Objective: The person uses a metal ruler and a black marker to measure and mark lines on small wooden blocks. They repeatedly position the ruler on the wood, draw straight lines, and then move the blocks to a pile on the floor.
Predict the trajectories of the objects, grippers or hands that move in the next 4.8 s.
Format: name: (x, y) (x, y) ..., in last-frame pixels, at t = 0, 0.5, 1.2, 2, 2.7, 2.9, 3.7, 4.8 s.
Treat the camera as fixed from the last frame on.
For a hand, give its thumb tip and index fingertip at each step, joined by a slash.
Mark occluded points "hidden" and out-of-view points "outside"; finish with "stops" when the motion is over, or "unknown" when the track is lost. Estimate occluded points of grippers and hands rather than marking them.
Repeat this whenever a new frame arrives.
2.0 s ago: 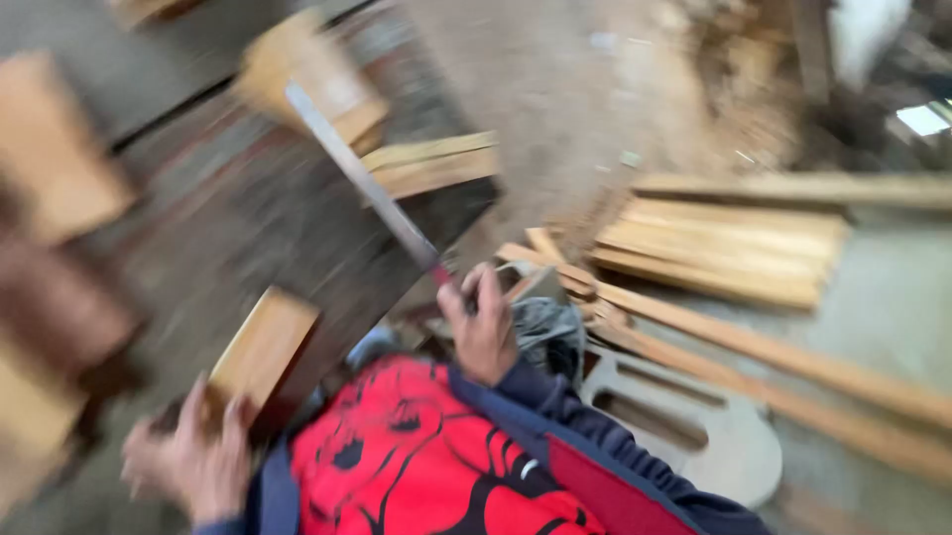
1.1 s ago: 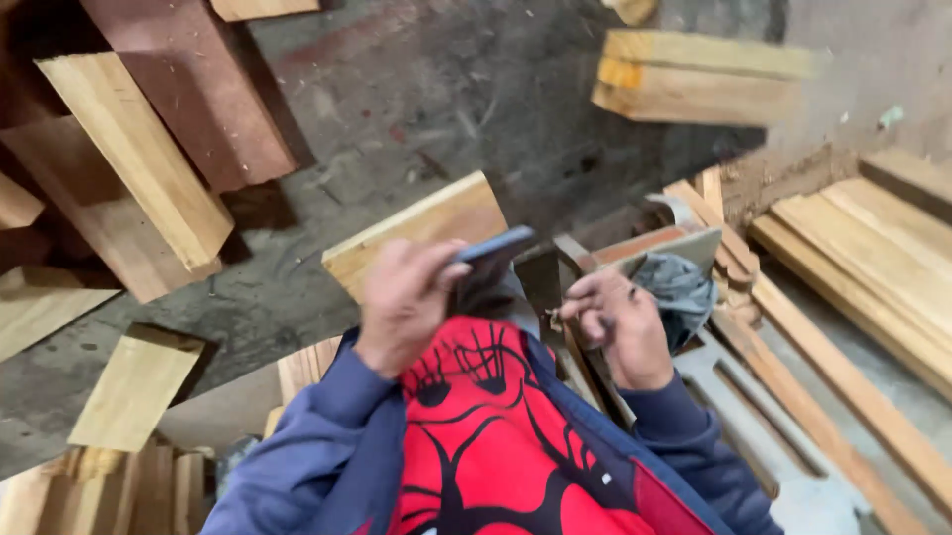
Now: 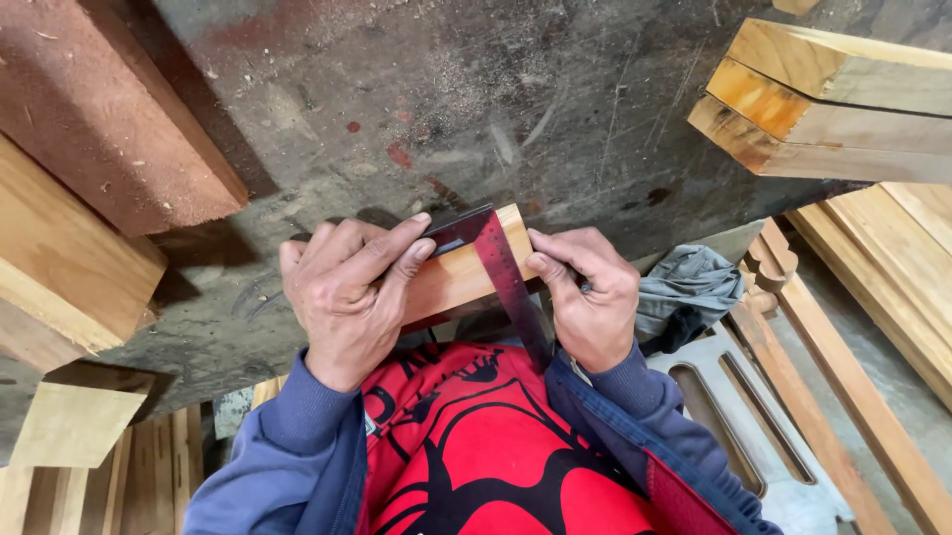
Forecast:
pen with black tip: (580, 282) (582, 282) (606, 285) (571, 300) stops
right hand: (532, 250)/(534, 235) (533, 248)/(535, 232) (575, 246)/(562, 222) (527, 272)/(541, 269) stops

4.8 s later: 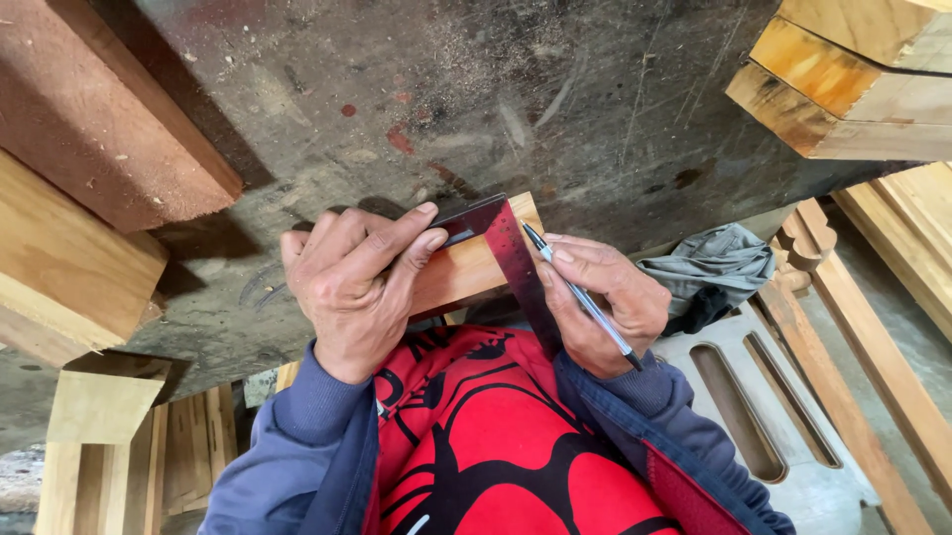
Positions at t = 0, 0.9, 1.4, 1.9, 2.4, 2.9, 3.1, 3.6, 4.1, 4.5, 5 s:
metal try square: (518, 267) (515, 264) (515, 266) (516, 273) (516, 276) (520, 283) (521, 291) (728, 371) outside (567, 203) (547, 169)
pen with black tip: (582, 296) (573, 295) (566, 297) (609, 325) (563, 294) (598, 354) (664, 406) (661, 481) (822, 434) (735, 360) (623, 266)
small light wooden block: (443, 269) (440, 267) (440, 267) (446, 270) (444, 273) (449, 279) (446, 284) (438, 310) (465, 295) (450, 267) (512, 214)
left hand: (433, 231)/(433, 215) (428, 228)/(427, 212) (431, 228)/(429, 213) (434, 232)/(429, 216) (441, 226)/(430, 211) (444, 226)/(431, 214) (443, 229)/(430, 220) (551, 350)/(510, 259) (409, 323)/(404, 282) (479, 341)/(467, 331) (563, 248)/(500, 194)
right hand: (542, 265)/(554, 262) (531, 258)/(545, 259) (527, 260)/(537, 260) (569, 286)/(597, 284) (551, 295)/(558, 282) (585, 352)/(586, 340) (650, 364)/(617, 350) (727, 436)/(702, 404) (845, 399)/(849, 428) (588, 299)/(597, 276) (585, 258)/(595, 235)

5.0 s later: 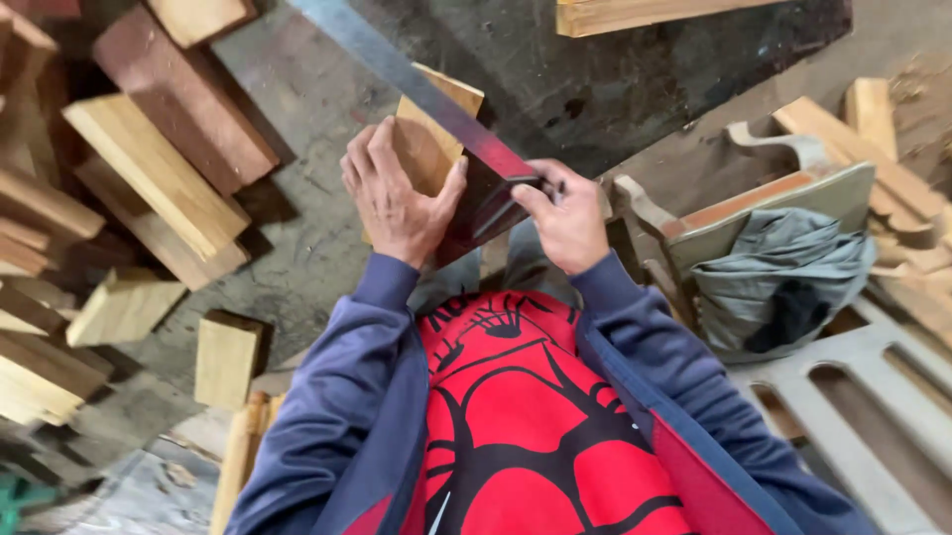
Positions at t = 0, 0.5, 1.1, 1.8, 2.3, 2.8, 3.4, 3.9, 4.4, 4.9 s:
metal try square: (454, 119) (389, 112) (399, 104) (404, 102) (403, 102) (382, 95) (427, 120) (442, 123) stops
pen with black tip: (547, 190) (516, 149) (520, 157) (524, 157) (524, 157) (557, 162) (535, 161) (525, 160) stops
small light wooden block: (424, 146) (427, 147) (423, 146) (423, 145) (424, 145) (417, 151) (412, 169) (423, 169) stops
left hand: (466, 164)/(390, 116) (479, 174)/(429, 126) (479, 170)/(445, 128) stops
right hand: (512, 188)/(513, 166) (480, 151)/(473, 146) (486, 144)/(476, 130) (488, 139)/(477, 129) (488, 140)/(479, 128) (568, 124)/(540, 150) (491, 151)/(484, 144) (482, 150)/(478, 152) stops

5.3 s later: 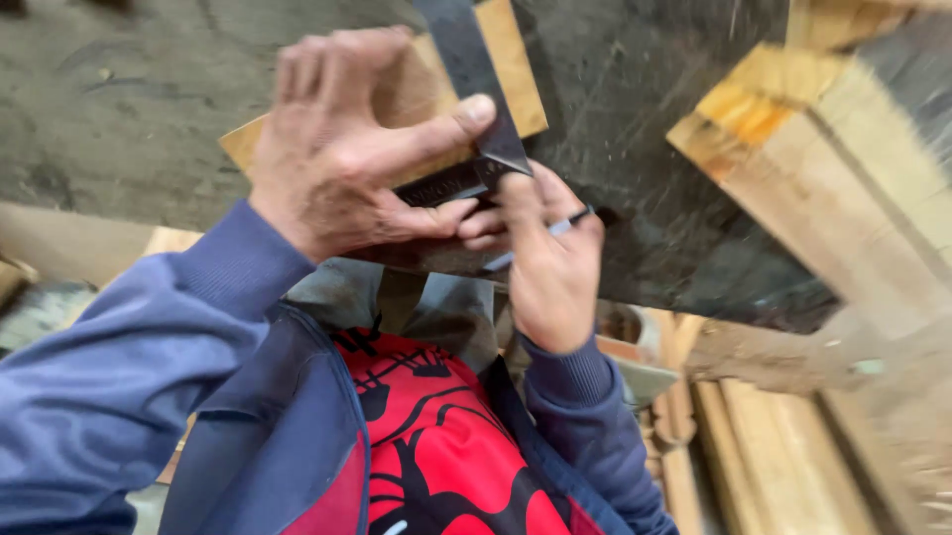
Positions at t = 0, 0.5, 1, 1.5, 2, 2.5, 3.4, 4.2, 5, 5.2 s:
metal try square: (469, 67) outside outside outside (439, 20) hidden (409, 277) (449, 239) (442, 249) (433, 242)
pen with black tip: (538, 238) (529, 78) (482, 58) (500, 145) (522, 186) outside (506, 269) hidden (628, 235) (496, 244)
small light wooden block: (390, 111) (312, 112) (310, 108) (313, 111) (314, 110) (274, 100) (308, 178) (357, 167) (348, 189) (332, 200)
left hand: (488, 190)/(487, 108) (450, 184)/(447, 98) (460, 168)/(448, 102) (436, 162)/(452, 101) (463, 184)/(462, 97) (304, 208)/(212, 63) (295, 131)/(310, 103) (344, 137)/(337, 103) (341, 147)/(333, 111) (335, 142)/(329, 114)
right hand: (514, 173)/(492, 174) (518, 77)/(528, 23) (473, 70)/(465, 30) (493, 147)/(469, 125) (484, 163)/(493, 159) outside (451, 248)/(444, 272) (484, 150)/(465, 117) (688, 247)/(645, 204) (456, 240)/(474, 195)

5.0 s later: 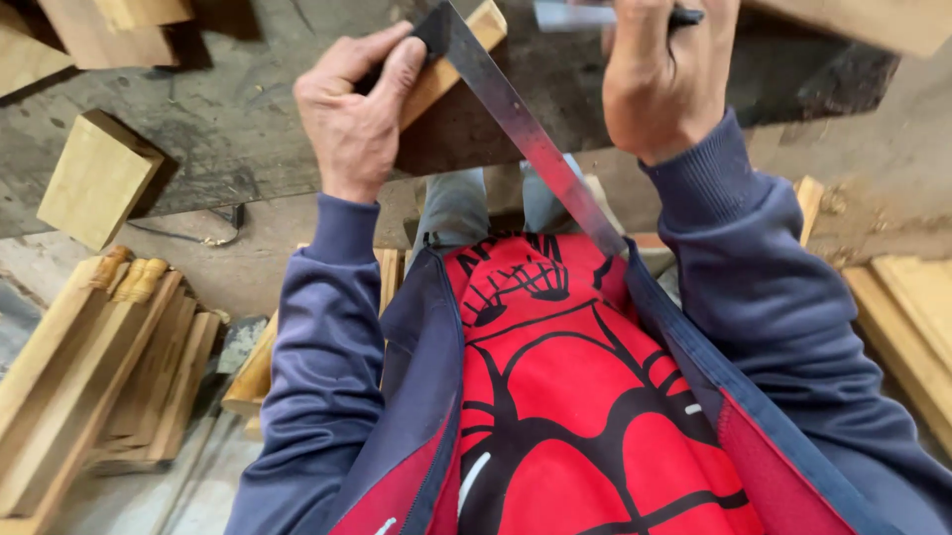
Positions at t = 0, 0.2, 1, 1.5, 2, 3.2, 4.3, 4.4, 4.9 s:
metal try square: (498, 101) (490, 93) (473, 79) (718, 234) outside outside outside outside outside
pen with black tip: (610, 16) (514, 31) (535, 4) (678, 352) (923, 499) (543, 66) (543, 42) (545, 42) (578, 12)
small light wooden block: (428, 77) (421, 83) (395, 75) (347, 62) (423, 101) outside outside outside outside
left hand: (418, 46)/(407, 26) (413, 44)/(405, 27) (404, 34)/(397, 15) (591, 336)/(644, 290) (409, 90)/(430, 80) (426, 30)/outside (446, 19)/outside stops
right hand: (649, 1)/outside (490, 31)/(496, 11) (485, 5)/outside (729, 295)/(662, 266) outside (494, 50)/(500, 49) (496, 29)/(503, 36) (497, 31)/(503, 38) outside/(563, 0)

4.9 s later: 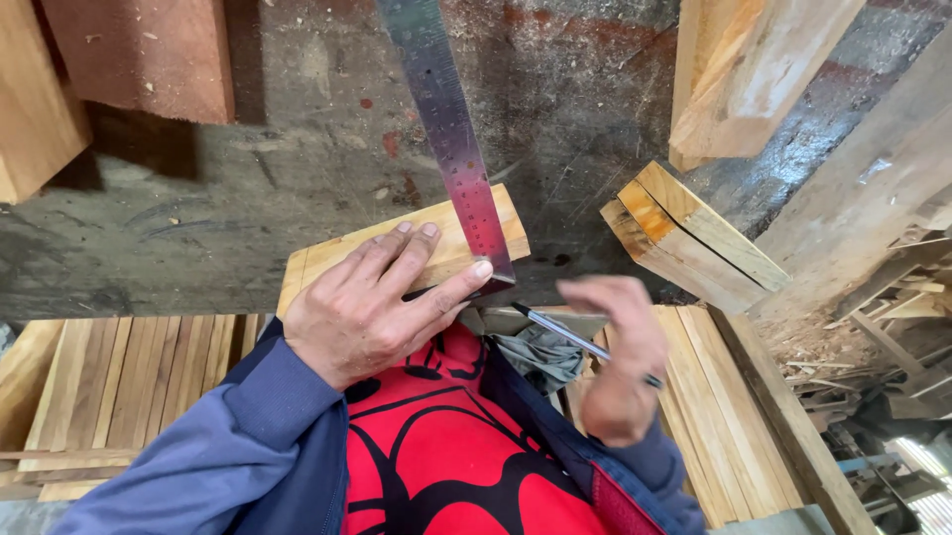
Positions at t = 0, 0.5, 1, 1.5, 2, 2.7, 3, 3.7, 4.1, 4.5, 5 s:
metal try square: (458, 160) (463, 163) (470, 178) (641, 242) (578, 262) (496, 243) (582, 348) (459, 268) (472, 286) (481, 301) (485, 307)
pen with black tip: (586, 345) (552, 314) (532, 305) (644, 377) (601, 359) (512, 304) (569, 420) (488, 330) (486, 312) (491, 318) (497, 325)
small light wooden block: (405, 256) (407, 260) (405, 291) (383, 291) (449, 333) (558, 401) (510, 350) (473, 362) (489, 403) (494, 410) (493, 399)
left hand: (469, 300)/(486, 266) (472, 298)/(489, 265) (464, 303)/(487, 271) (295, 275)/(290, 248) (398, 335)/(355, 259) (491, 352)/(512, 277) (410, 343)/(420, 268) (377, 338)/(404, 287) (459, 334)/(485, 318) (474, 339)/(489, 320) (470, 335)/(492, 310)
right hand: (639, 327)/(560, 291) (533, 302)/(539, 285) (495, 287)/(500, 312) (623, 345)/(621, 325) (593, 335)/(582, 313) (491, 293)/(492, 283) (563, 399)/(562, 388) (468, 322)/(463, 316) (466, 306)/(460, 299) (478, 309)/(469, 296) (488, 316)/(475, 304)

